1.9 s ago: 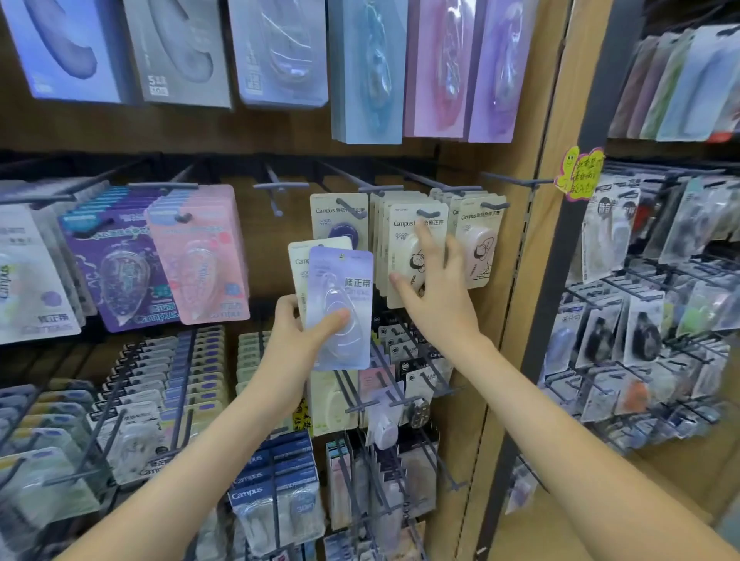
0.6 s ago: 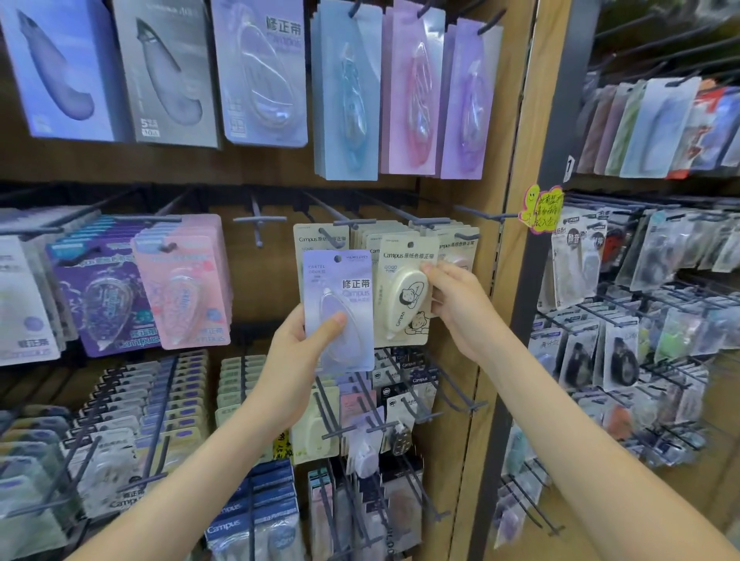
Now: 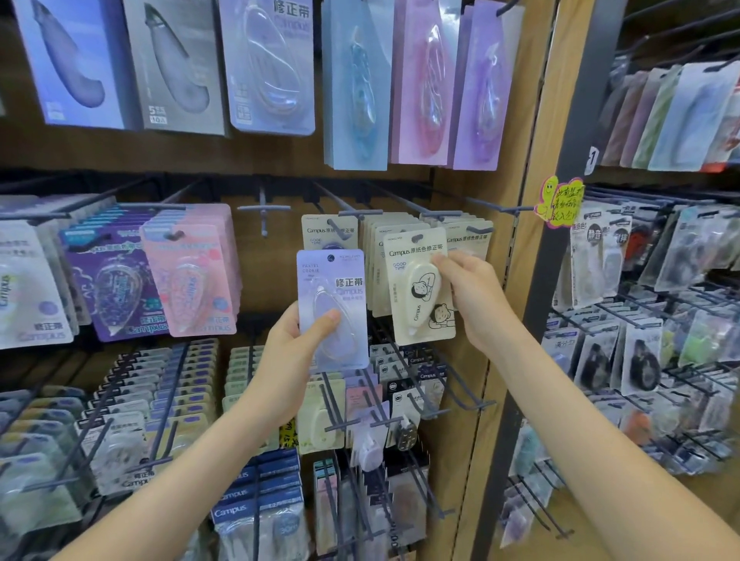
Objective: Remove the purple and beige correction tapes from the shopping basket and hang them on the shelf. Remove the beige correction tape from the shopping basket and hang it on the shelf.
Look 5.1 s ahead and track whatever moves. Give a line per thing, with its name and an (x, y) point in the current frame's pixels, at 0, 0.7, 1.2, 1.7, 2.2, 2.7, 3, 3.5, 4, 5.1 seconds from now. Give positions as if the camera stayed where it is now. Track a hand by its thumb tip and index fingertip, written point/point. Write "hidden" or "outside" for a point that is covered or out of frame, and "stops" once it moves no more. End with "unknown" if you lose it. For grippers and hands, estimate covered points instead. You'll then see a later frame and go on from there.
wide lavender correction tape pack: (333, 309) (310, 259) (197, 28) (273, 27) (274, 53) (267, 42) stops
beige Campus correction tape pack: (420, 286) (409, 281) (401, 278) stops
left hand: (335, 313)/(339, 296) (309, 280)/(311, 244) (209, 52)/outside (274, 37)/outside (255, 73)/outside (326, 264)/(323, 194) (558, 504)/(541, 448) outside outside outside
right hand: (434, 254)/(418, 260) (332, 243)/(356, 191) outside (250, 4)/outside (249, 39)/outside (354, 245)/(360, 181) (566, 497)/(549, 443) outside outside outside

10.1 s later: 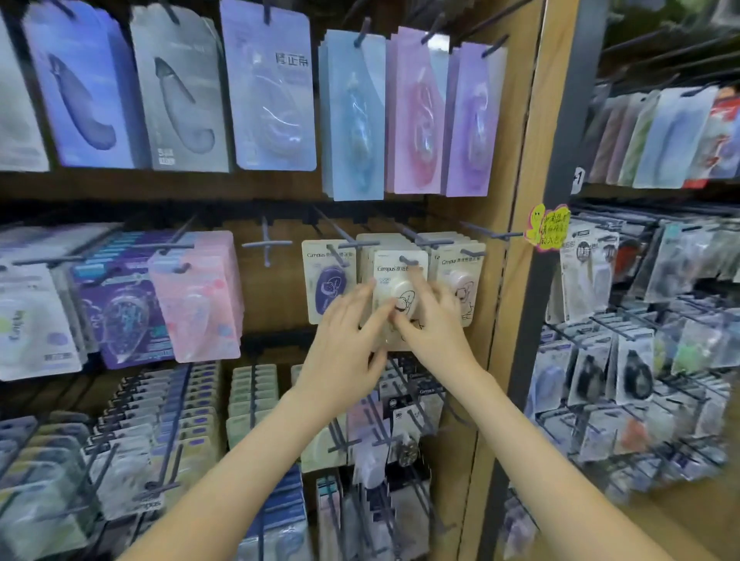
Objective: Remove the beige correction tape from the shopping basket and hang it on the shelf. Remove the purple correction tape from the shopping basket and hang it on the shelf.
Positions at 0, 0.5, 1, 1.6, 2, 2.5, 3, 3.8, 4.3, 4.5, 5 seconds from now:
slim purple correction tape pack: hidden hidden hidden hidden outside outside outside outside outside (657, 552) (557, 317)
slim pink correction tape pack: hidden hidden outside outside outside outside outside outside outside (653, 520) (560, 301)
left hand: (380, 348)/(388, 298) (511, 524)/(500, 474) outside outside outside outside outside outside outside outside/(646, 537) (583, 344)/(553, 298)
right hand: (389, 302)/(407, 256) (517, 519)/(519, 467) outside outside outside outside outside outside outside (669, 533)/(668, 452) (578, 307)/(595, 203)

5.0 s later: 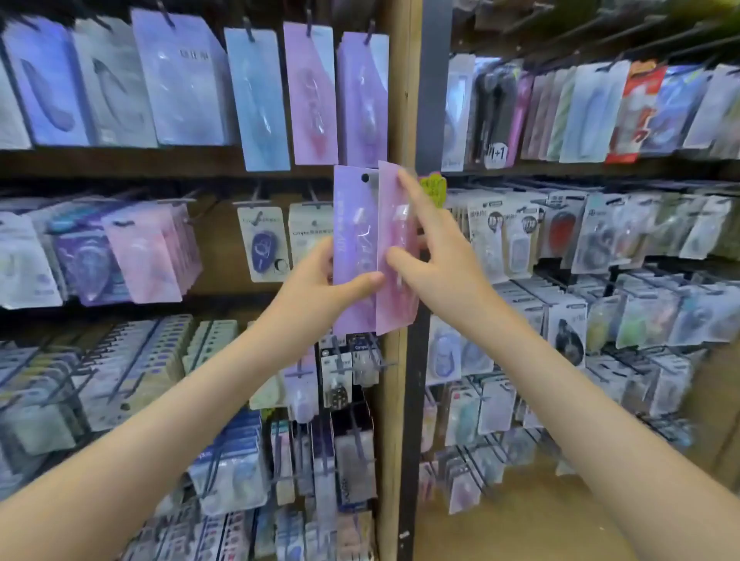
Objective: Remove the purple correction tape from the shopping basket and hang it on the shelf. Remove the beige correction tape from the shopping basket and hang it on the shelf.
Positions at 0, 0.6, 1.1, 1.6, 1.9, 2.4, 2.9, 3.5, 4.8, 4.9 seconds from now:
slim purple correction tape pack: (356, 250) (214, 90) (223, 104) (290, 88) (360, 97) (376, 107) (364, 111) stops
slim pink correction tape pack: (398, 248) (328, 79) (324, 99) (318, 98) stops
left hand: (382, 273)/(376, 241) (231, 101)/(225, 87) (238, 114)/(232, 95) (305, 114)/(296, 86) (354, 124)/(343, 88) (335, 107)/(325, 47) (361, 168)/(355, 122) outside outside outside
right hand: (388, 246)/(398, 164) (307, 64)/outside (303, 75)/(297, 8) (269, 75)/(296, 3) (348, 75)/(370, 12) (364, 79)/(372, 38) (380, 164)/(389, 108) outside outside outside

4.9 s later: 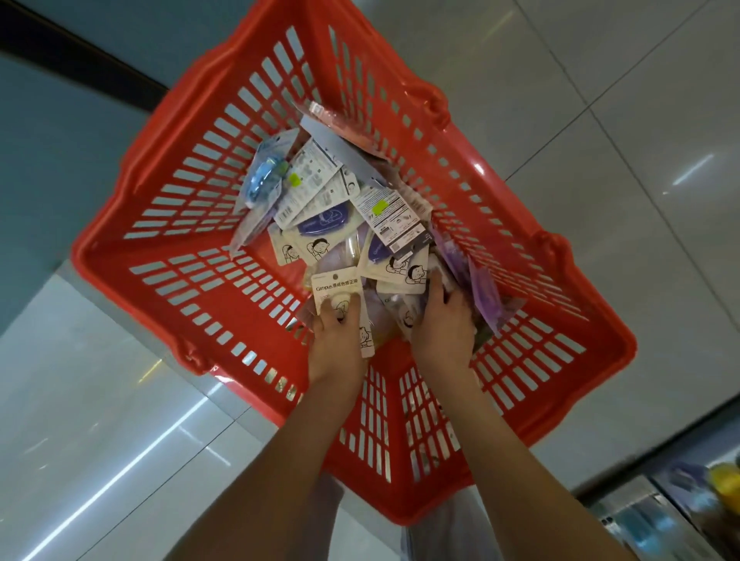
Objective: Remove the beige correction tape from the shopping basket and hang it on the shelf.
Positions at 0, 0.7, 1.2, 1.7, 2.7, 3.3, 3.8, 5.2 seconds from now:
dark purple correction tape on beige card: hidden (257, 332) (212, 330) hidden hidden hidden hidden hidden
beige Campus correction tape pack: (343, 312) (343, 312) (358, 320) hidden hidden hidden hidden hidden
left hand: (358, 346)/(351, 286) (256, 344)/(243, 312) (208, 329)/(197, 305) unknown
right hand: (421, 315)/(442, 267) (331, 354)/(360, 300) (320, 337)/(356, 283) unknown

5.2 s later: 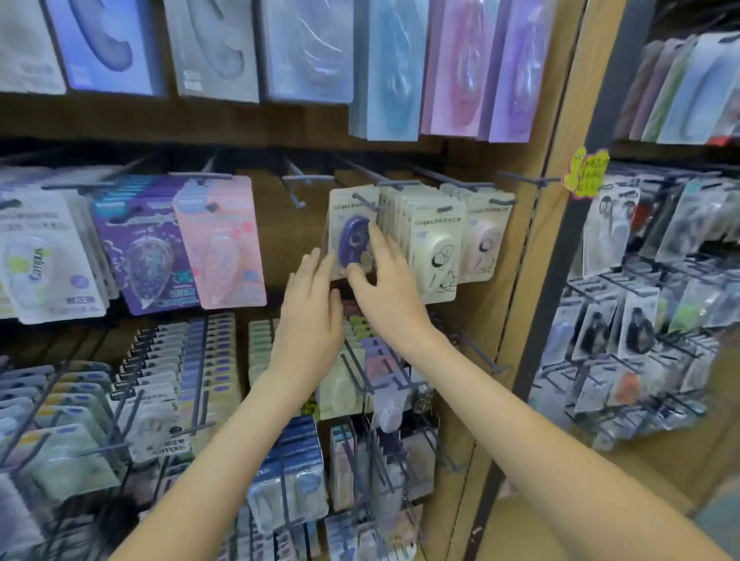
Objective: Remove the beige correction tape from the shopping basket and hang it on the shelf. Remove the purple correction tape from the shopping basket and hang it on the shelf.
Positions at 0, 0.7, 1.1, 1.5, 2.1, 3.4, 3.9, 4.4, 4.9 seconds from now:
beige Campus correction tape pack: hidden hidden hidden hidden outside outside (689, 516) (488, 353) (448, 260)
beige Campus correction tape pack: hidden hidden hidden hidden hidden outside (626, 511) (411, 367) (356, 300)
left hand: (332, 290)/(329, 252) outside outside outside outside outside (642, 495)/(616, 464) (421, 347)/(405, 320) (360, 282)/(351, 259)
right hand: (351, 261)/(371, 217) outside outside outside outside outside (657, 516)/(660, 448) (468, 347)/(487, 279) (431, 252)/(446, 193)

